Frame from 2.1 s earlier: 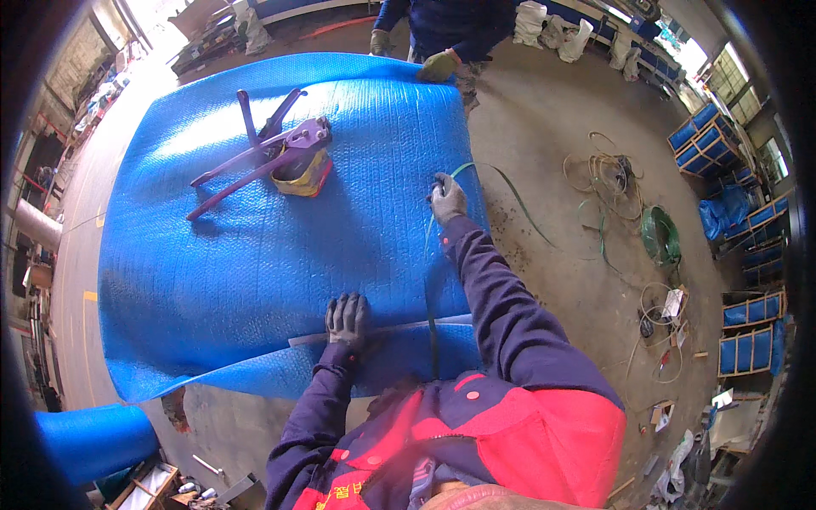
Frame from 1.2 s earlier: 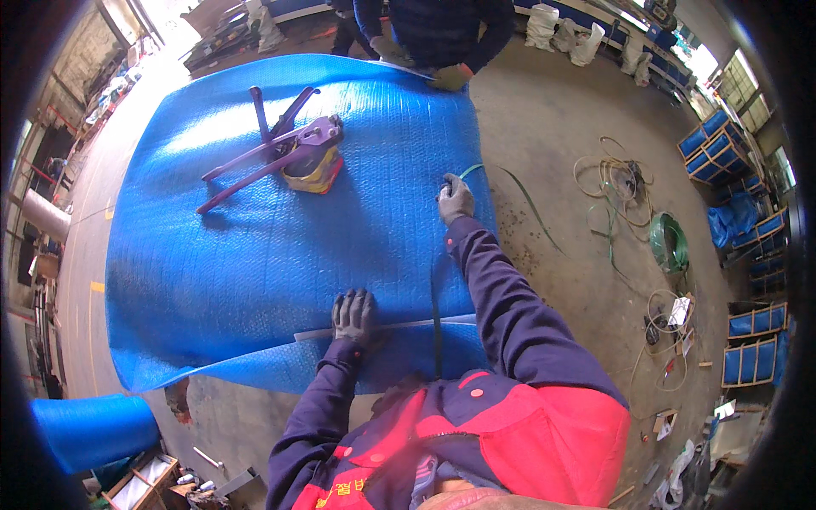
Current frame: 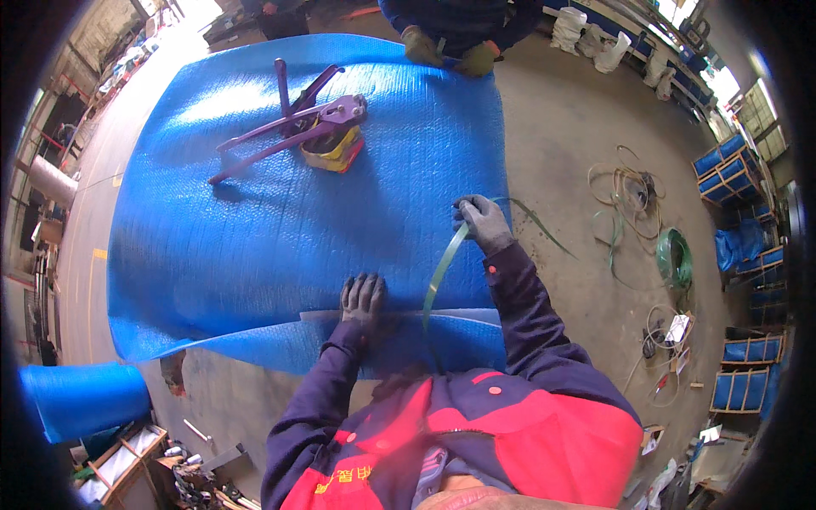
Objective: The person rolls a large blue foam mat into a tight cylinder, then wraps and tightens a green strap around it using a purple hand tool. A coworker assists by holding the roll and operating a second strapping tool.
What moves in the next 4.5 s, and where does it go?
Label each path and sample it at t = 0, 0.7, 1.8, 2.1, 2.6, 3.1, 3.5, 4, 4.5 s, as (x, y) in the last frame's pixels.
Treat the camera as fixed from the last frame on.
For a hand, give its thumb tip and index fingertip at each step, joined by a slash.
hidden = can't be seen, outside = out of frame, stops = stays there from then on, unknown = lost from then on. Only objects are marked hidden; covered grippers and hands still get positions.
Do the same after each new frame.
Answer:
green plastic strap: (459, 236) (504, 273) (449, 204) (445, 211) (458, 211) stops
right hand: (461, 205)/(456, 206) (525, 225)/(526, 225) (456, 174)/(451, 178) (447, 169)/(446, 179) (457, 172)/(453, 178) stops

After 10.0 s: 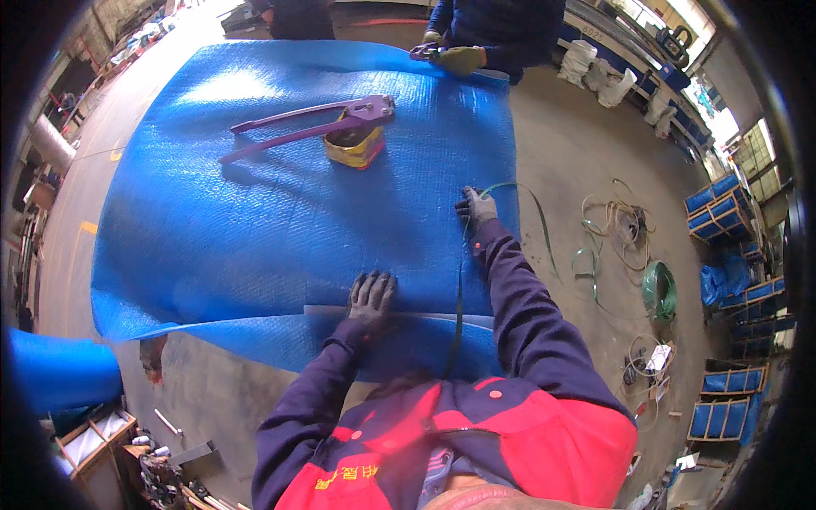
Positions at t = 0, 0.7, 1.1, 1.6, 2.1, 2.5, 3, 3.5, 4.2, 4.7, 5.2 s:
green plastic strap: (465, 228) (466, 230) (466, 228) (466, 230) (466, 232) (466, 229) (465, 218) (457, 203) (445, 203) (442, 206) (473, 201)
left hand: (400, 321)/(392, 279) (404, 321)/(393, 279) (402, 322)/(392, 279) (401, 322)/(392, 281) (405, 320)/(393, 280) (404, 320)/(394, 279) (401, 320)/(394, 280) (405, 322)/(396, 283) (401, 324)/(392, 284) (403, 322)/(392, 284) (390, 306)/(393, 282)
right hand: (466, 187)/(464, 192) (466, 186)/(466, 191) (465, 186)/(464, 191) (464, 185)/(464, 190) (464, 184)/(465, 191) (465, 185)/(465, 191) (456, 175)/(459, 186) (439, 158)/(459, 169) (440, 147)/(454, 147) (439, 145)/(455, 146) (457, 212)/(472, 200)

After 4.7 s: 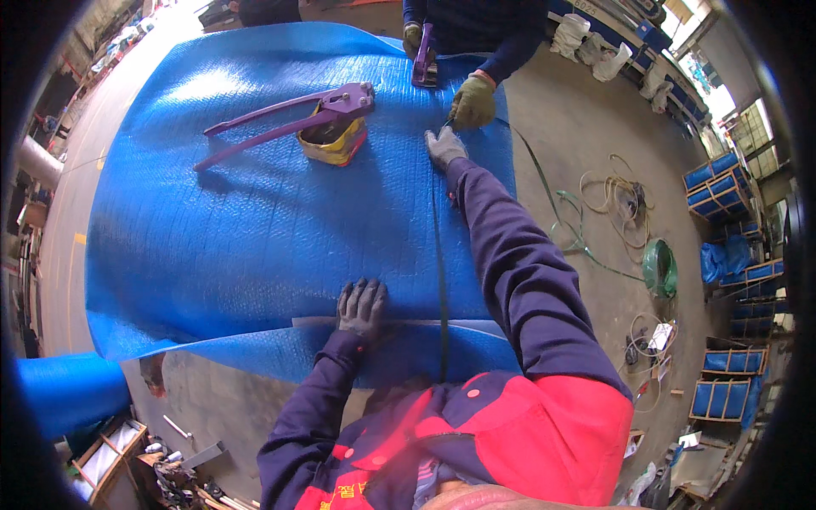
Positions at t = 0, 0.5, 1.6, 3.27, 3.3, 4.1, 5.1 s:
green plastic strap: (433, 198) (467, 194) (458, 224) stops
left hand: (397, 326)/(383, 288) (383, 310)/(384, 285) (391, 317)/(380, 283) stops
right hand: (428, 132)/(445, 131) (449, 207)/(466, 191) (455, 316)/(469, 276) (452, 310)/(467, 274) (453, 309)/(467, 274) (454, 309)/(469, 273) (455, 323)/(459, 280)

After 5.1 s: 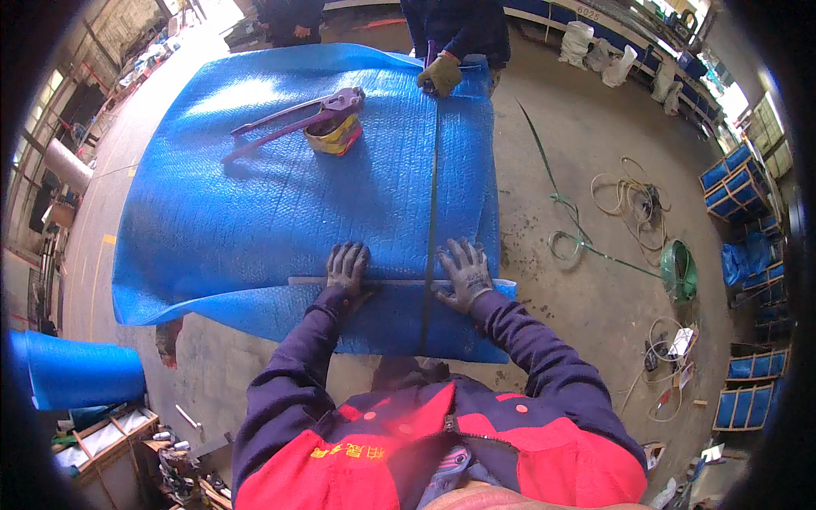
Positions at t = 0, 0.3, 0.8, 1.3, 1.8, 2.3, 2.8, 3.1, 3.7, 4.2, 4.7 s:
left hand: (377, 289)/(365, 248) (378, 284)/(365, 248) (378, 285)/(366, 247) (379, 287)/(369, 251) (383, 294)/(375, 256) (383, 295)/(376, 256) (381, 291)/(374, 256) (381, 289)/(374, 255) (382, 286)/(381, 258) (386, 292)/(377, 255) (383, 292)/(374, 256)
right hand: (440, 292)/(441, 251) (441, 291)/(443, 249) (438, 291)/(443, 248) (439, 278)/(446, 248) (446, 280)/(451, 251) stops

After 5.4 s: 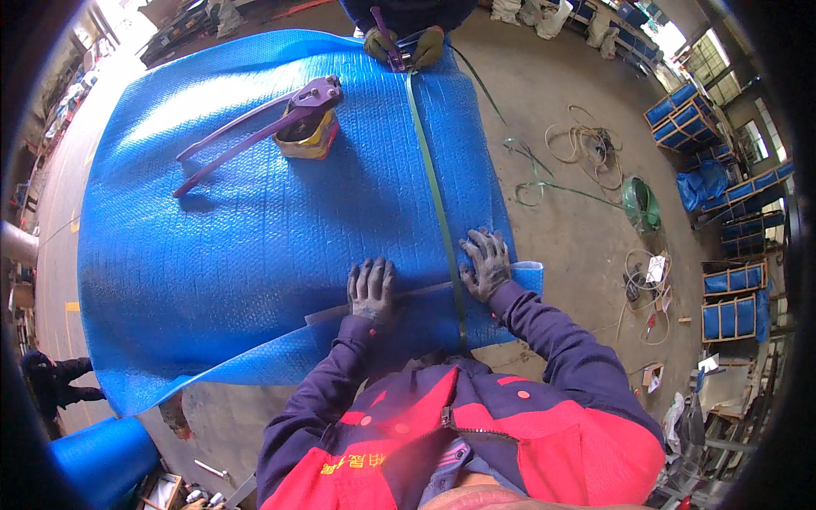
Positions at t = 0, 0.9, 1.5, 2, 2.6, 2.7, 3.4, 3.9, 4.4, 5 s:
left hand: (405, 298)/(390, 265) (405, 299)/(389, 265) (404, 298)/(390, 264) (405, 297)/(389, 264) (404, 298)/(389, 264) (404, 298)/(389, 264) (454, 290)/(448, 249) (455, 288)/(458, 255) stops

